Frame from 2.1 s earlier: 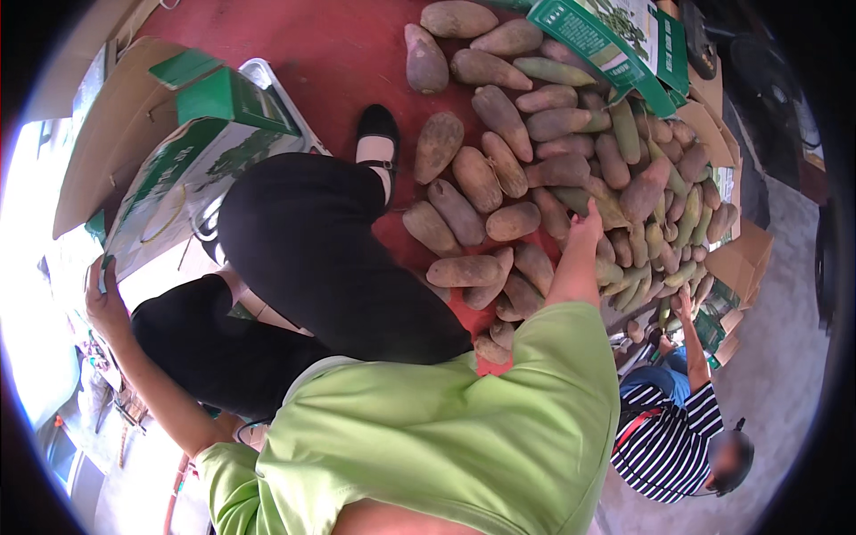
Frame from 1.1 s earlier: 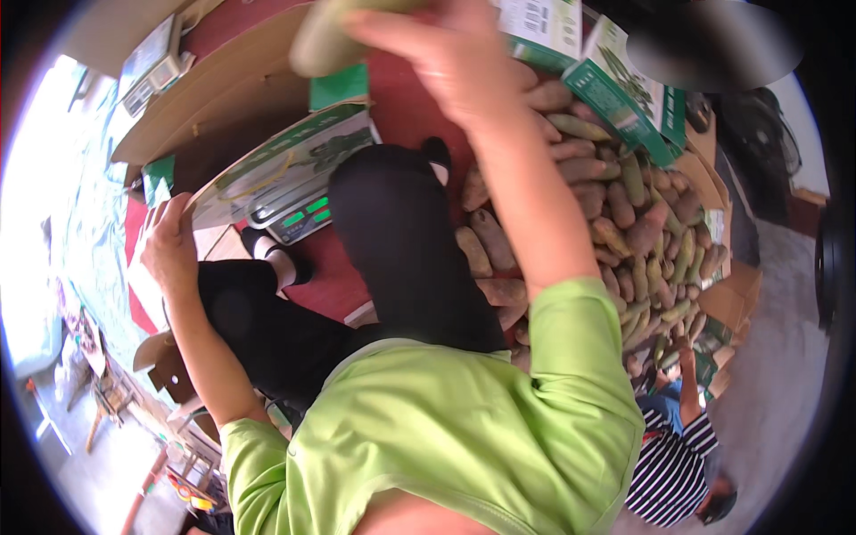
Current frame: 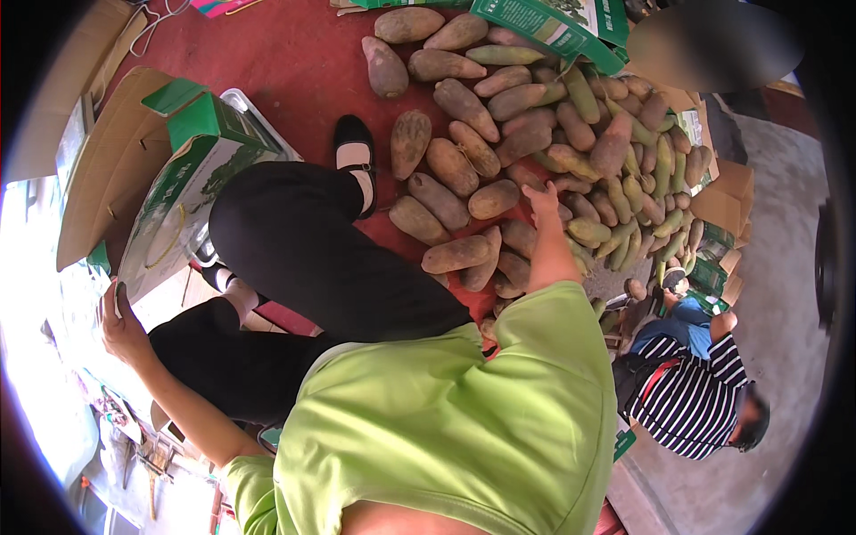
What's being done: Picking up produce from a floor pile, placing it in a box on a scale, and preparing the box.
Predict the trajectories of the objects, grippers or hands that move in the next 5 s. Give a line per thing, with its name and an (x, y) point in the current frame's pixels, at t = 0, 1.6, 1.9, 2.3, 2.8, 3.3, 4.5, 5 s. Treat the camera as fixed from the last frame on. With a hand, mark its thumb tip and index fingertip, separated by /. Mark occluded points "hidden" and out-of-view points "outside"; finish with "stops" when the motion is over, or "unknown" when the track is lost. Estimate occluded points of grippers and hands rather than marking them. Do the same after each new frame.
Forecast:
green cardboard gift box: (160, 181) (147, 203) (139, 193) (159, 182) (166, 181) (166, 182) (138, 195) (133, 200)
long green radish: (582, 94) (582, 94) (582, 94) (582, 94) (582, 94) (577, 90) (492, 69) (119, 150)
right hand: (525, 186)/(544, 181) (136, 155)/(151, 95) (137, 154)/(140, 135) (458, 86)/(459, 80) (563, 124)/(588, 118) (569, 109)/(597, 110) (527, 114)/(520, 111) (152, 112)/(169, 101)

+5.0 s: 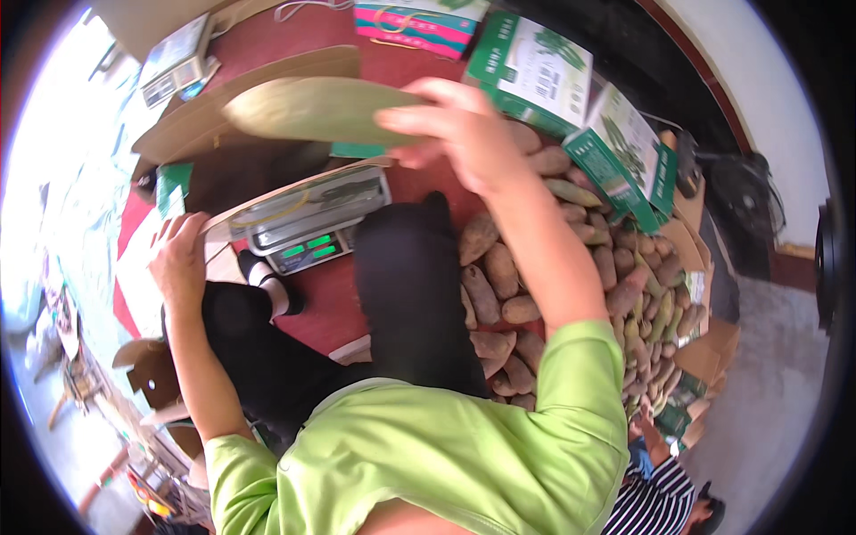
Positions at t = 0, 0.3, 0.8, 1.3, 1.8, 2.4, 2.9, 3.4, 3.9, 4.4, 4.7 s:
green cardboard gift box: (261, 154) (275, 147) (282, 144) (263, 155) (258, 158) (268, 149) (257, 151) (260, 137) (277, 140) (266, 154) (255, 167)
long green radish: (324, 110) (301, 158) hidden hidden hidden hidden hidden hidden hidden hidden hidden
curved green radish: hidden hidden (595, 225) (595, 225) (596, 227) (582, 257) (577, 176) (262, 136) hidden hidden hidden
left hand: (200, 228)/(203, 217) (194, 228)/(198, 217) (192, 226)/(191, 218) (173, 236)/(169, 229) (173, 233)/(170, 227) (200, 229)/(195, 219) (209, 230)/(206, 224) (205, 224)/(206, 217) (198, 230)/(197, 224) (149, 238)/(159, 232) (133, 243)/(142, 237)
right hand: (395, 114)/(389, 110) (382, 94)/(380, 79) (563, 224)/(567, 223) (595, 231)/(608, 235) (592, 235)/(608, 238) (587, 264)/(603, 276) (607, 206)/(630, 201) (291, 123)/(313, 96) (539, 192)/(545, 189) (564, 203)/(570, 194) (566, 195)/(564, 185)

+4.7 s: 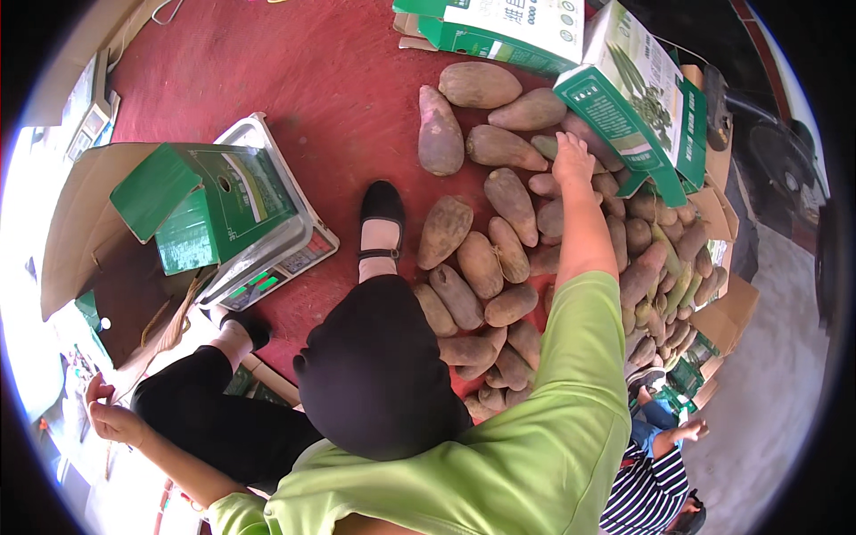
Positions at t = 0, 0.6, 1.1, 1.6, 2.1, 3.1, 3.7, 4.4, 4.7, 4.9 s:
green cardboard gift box: (154, 241) (157, 272) (128, 286) (105, 316) (108, 303) (147, 240) (158, 226) (154, 225) (164, 227) (155, 223)
pale green radish: (554, 147) (560, 149) (537, 141) hidden hidden hidden hidden hidden hidden hidden
pinkish-brown radish: (544, 185) (544, 185) (544, 185) (544, 185) (544, 185) (544, 185) (544, 185) (585, 178) (598, 183) (590, 199)
grey-brown radish: (550, 218) (550, 218) (550, 218) (550, 218) (550, 218) (550, 218) (561, 218) (568, 219) stops
left hand: (88, 405)/(93, 374) (99, 415)/(108, 390) (133, 388)/(120, 384) (133, 377)/(123, 374) (126, 377)/(121, 373) (113, 358)/(108, 352) (105, 363)/(99, 356) (104, 359)/(97, 352) (105, 360)/(100, 353) (109, 361)/(104, 354)
right hand: (564, 152)/(562, 138) (558, 162)/(569, 136) (536, 148)/(571, 117) unknown

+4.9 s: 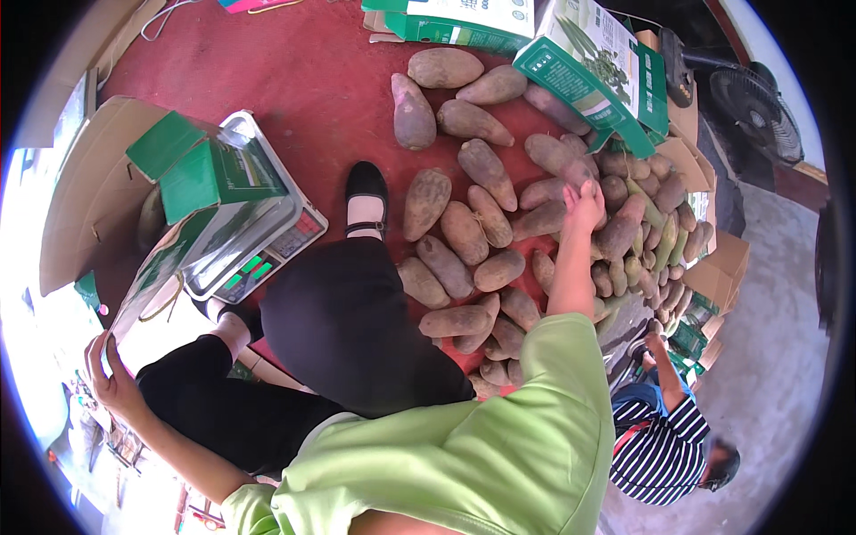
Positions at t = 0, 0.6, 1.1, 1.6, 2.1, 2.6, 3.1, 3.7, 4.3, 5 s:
green cardboard gift box: (154, 207) (123, 247) (117, 256) (141, 227) (147, 216) (157, 214) (155, 215) (156, 211) (157, 221) (153, 212)
pinkish-brown radish: (559, 159) (491, 113) (77, 254) hidden hidden hidden hidden hidden hidden hidden
reddish-brown radish: (539, 221) (539, 221) (539, 221) (539, 221) (539, 221) (538, 219) (537, 198) (536, 102) stops
mottled yellow-green radish: (582, 239) (582, 239) (582, 239) (582, 239) (582, 239) (582, 239) (582, 239) (582, 239) (572, 239) (536, 225)
right hand: (584, 180)/(590, 178) (555, 136)/(566, 109) (79, 221)/(75, 175) (442, 198)/(442, 187) (533, 243)/(542, 237) (542, 207)/(569, 210) (527, 190)/(562, 178) (543, 221)/(549, 212) (558, 237)/(557, 234) (567, 233)/(572, 228)

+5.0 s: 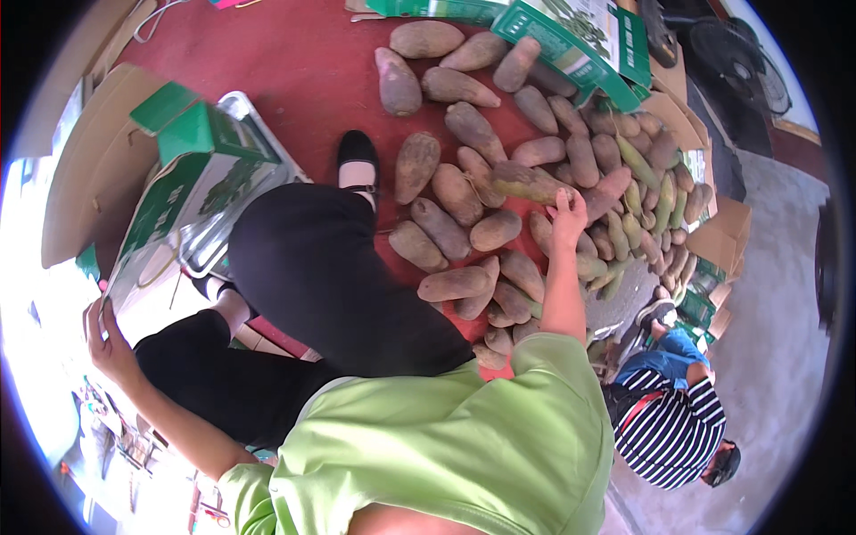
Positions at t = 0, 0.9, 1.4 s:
green cardboard gift box: (154, 181) (116, 231) (124, 248)
mottled yellow-green radish: (530, 183) (160, 65) hidden
right hand: (562, 190)/(568, 186) outside (137, 105)/(143, 79)

